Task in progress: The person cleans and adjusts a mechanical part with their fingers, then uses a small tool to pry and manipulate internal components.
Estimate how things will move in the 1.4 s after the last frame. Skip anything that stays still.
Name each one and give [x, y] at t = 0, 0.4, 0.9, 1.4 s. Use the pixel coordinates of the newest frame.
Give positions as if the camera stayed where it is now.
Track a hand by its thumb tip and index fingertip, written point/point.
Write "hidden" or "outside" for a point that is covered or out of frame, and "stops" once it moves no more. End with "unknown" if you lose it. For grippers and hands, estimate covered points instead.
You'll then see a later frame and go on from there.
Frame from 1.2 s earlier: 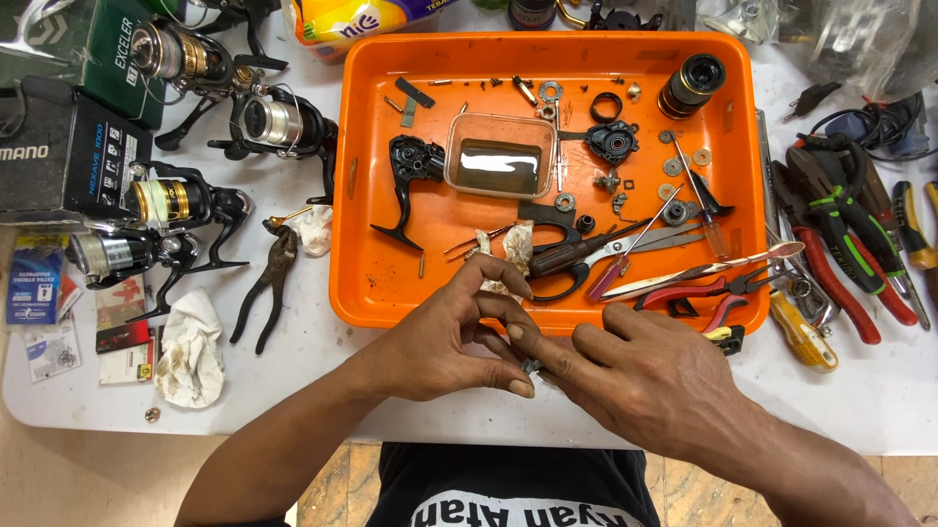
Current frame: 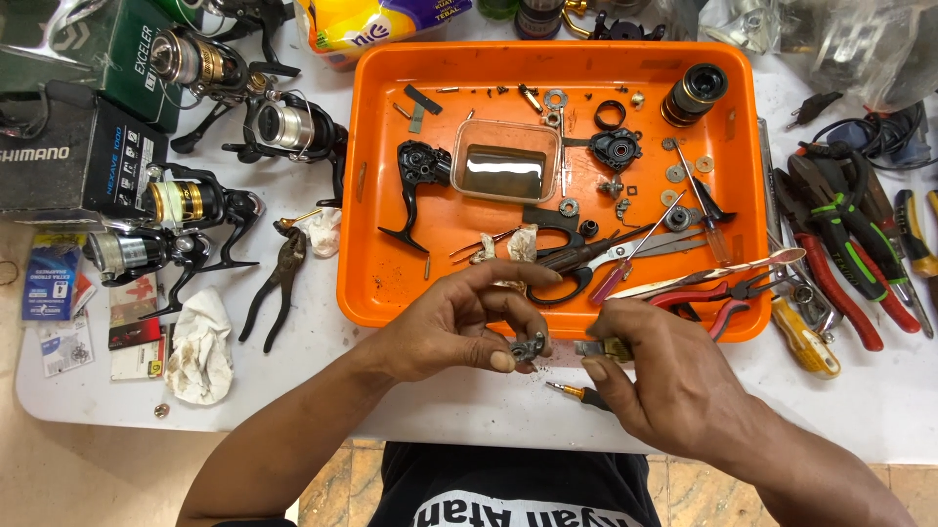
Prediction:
left hand: [511, 364]/[550, 281] [529, 363]/[549, 317] [540, 367]/[549, 323] [541, 372]/[548, 324]
right hand: [591, 363]/[603, 329] [562, 351]/[567, 339] [560, 337]/[577, 342] [556, 341]/[572, 338]

